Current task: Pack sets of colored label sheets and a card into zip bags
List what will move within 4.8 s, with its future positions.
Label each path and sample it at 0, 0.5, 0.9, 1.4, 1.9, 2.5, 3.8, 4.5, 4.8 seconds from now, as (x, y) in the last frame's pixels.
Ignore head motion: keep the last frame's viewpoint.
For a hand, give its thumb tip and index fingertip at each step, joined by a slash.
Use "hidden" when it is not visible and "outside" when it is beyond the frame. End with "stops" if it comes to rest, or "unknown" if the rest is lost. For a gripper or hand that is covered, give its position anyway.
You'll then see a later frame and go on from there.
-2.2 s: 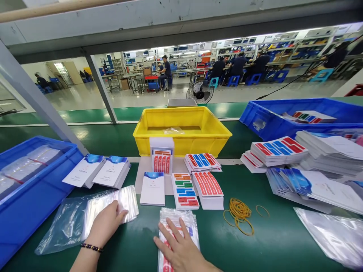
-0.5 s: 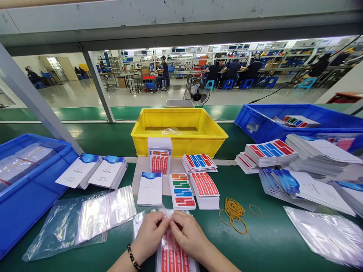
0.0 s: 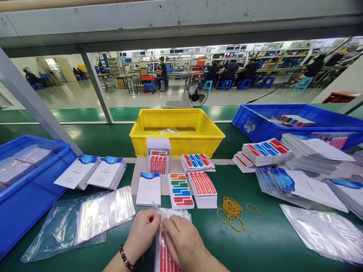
clear zip bag: (162, 230) (155, 255) (152, 256) (148, 254) (203, 230) stops
white and blue card: (149, 189) (149, 189) (149, 189) (147, 189) (152, 234) (177, 229) (157, 202) (157, 199) (157, 199)
multicolored label sheet: (180, 190) (180, 190) (180, 190) (180, 190) (180, 190) (179, 192) (170, 220) stops
left hand: (160, 213)/(153, 226) (149, 238)/(149, 248) (159, 236)/(153, 247) (148, 218)/(154, 232) (147, 225)/(154, 223) (168, 238)/(177, 236) (167, 207)/(170, 214) (166, 206)/(171, 212) (165, 206)/(169, 209)
right hand: (168, 233)/(163, 226) (168, 239)/(174, 249) (151, 204)/(149, 198) (149, 203)/(151, 200) (173, 181)/(170, 183) (174, 174)/(172, 178) (202, 194)/(199, 189) (203, 192)/(199, 189) (211, 188)/(200, 185)

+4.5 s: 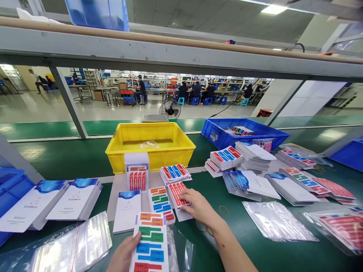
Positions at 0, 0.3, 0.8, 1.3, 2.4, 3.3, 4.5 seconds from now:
clear zip bag: (181, 251) (181, 251) (181, 251) hidden (151, 268) (153, 263) (150, 266)
multicolored label sheet: (150, 243) (150, 244) (143, 214) (146, 214) (163, 203) (156, 240) (154, 257)
red label sheet: (178, 194) (178, 193) (139, 239) (142, 241) (155, 227) (151, 263) outside
left hand: (145, 229)/(152, 235) (145, 229)/(150, 231) (137, 223)/(145, 229) (144, 233)/(149, 233) (151, 249)/(146, 265) (151, 240)/(151, 248) (153, 240)/(148, 251)
right hand: (182, 205)/(178, 202) (188, 199)/(178, 197) (147, 259)/(143, 260) (159, 240)/(156, 228) (167, 209)/(166, 210) (160, 238)/(155, 234) (152, 243)/(158, 246)

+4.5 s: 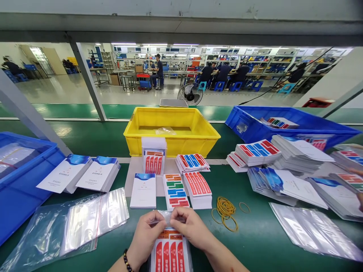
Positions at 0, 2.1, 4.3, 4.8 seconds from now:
stack of filled zip bags: (189, 255) outside hidden (151, 161)
clear zip bag: (170, 246) outside hidden hidden
multicolored label sheet: (170, 236) (171, 246) hidden hidden
red label sheet: (170, 256) outside hidden hidden
right hand: (168, 223)/(173, 226) (181, 247)/(183, 238) unknown

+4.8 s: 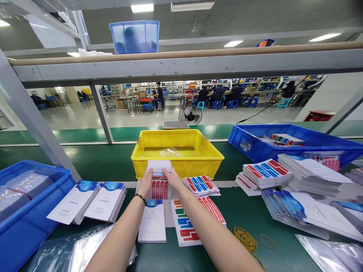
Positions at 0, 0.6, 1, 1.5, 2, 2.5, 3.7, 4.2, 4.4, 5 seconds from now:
clear zip bag: hidden hidden hidden hidden (103, 267) outside outside outside outside outside
white and blue card: (152, 221) (152, 221) (152, 221) (152, 221) (152, 221) (152, 221) (152, 221) (152, 221) (152, 221) (154, 239)
left hand: (150, 167)/(152, 163) (151, 193)/(141, 181) (153, 218)/(147, 202) (135, 231)/(136, 226) (120, 257)/(117, 261) outside (174, 260)/outside outside outside outside

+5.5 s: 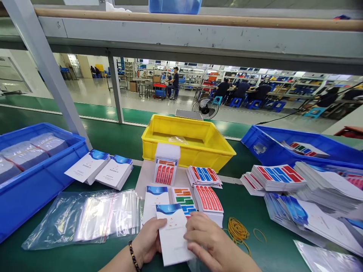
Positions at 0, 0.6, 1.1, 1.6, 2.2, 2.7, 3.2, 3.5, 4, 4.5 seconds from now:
white and blue card: (175, 233) (182, 248) (184, 252) (180, 248) (168, 216) (166, 214) (160, 209) (161, 210) (166, 217) (195, 235)
multicolored label sheet: (185, 201) (185, 201) (187, 209) (195, 203) (178, 245) (175, 243) (175, 207) (176, 209) (182, 216) (180, 219)
red label sheet: (209, 199) (209, 199) (209, 199) (209, 199) (208, 197) (210, 194) (172, 230) (174, 235) (179, 245) (179, 246)
left hand: (168, 215)/(177, 221) (181, 246)/(189, 251) (183, 248)/(189, 257) (177, 222)/(187, 234) (179, 223)/(182, 231) (175, 221)/(178, 229) (170, 212)/(174, 223) (175, 221)/(175, 223) (182, 237)/(184, 238) (184, 241)/(187, 240)
right hand: (191, 235)/(187, 241) (187, 192)/(184, 191) (187, 195)/(183, 191) (203, 183)/(200, 189) (209, 209)/(205, 199) (219, 207)/(210, 200) (172, 248)/(168, 250) (182, 245)/(176, 238) (192, 220)/(196, 229) (188, 228)/(186, 221)

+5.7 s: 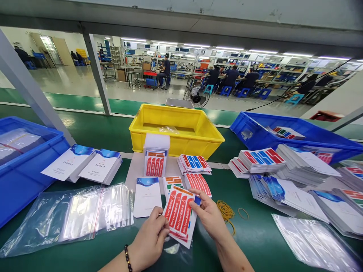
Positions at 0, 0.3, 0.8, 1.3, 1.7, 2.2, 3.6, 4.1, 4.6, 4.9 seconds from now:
clear zip bag: (176, 253) (173, 257) (165, 250) (168, 249) (169, 247) (171, 249) (168, 257) stops
multicolored label sheet: (182, 190) (174, 200) (165, 232) (168, 230) (170, 228) (171, 233) hidden hidden hidden hidden
red label sheet: (178, 213) (174, 225) (165, 256) (168, 254) (169, 252) (171, 254) (168, 258) stops
clear zip bag: hidden hidden hidden hidden hidden hidden (140, 250) (152, 240) (158, 241) (163, 243)
left hand: (167, 228)/(169, 233) (168, 226)/(169, 232) (165, 217)/(163, 222) (168, 219)/(162, 225) (166, 217)/(159, 224) (169, 223)/(163, 228) (163, 231)/(159, 242) (165, 213)/(162, 225) (164, 216)/(162, 225) (165, 225)/(160, 234)
right hand: (190, 200)/(189, 191) (182, 210)/(179, 202) (172, 231)/(170, 233) (173, 227)/(171, 220) (174, 221)/(177, 226) (173, 224)/(179, 234) (165, 223)/(158, 214) (166, 222)/(159, 213) (163, 225)/(159, 219) (168, 220)/(171, 234)

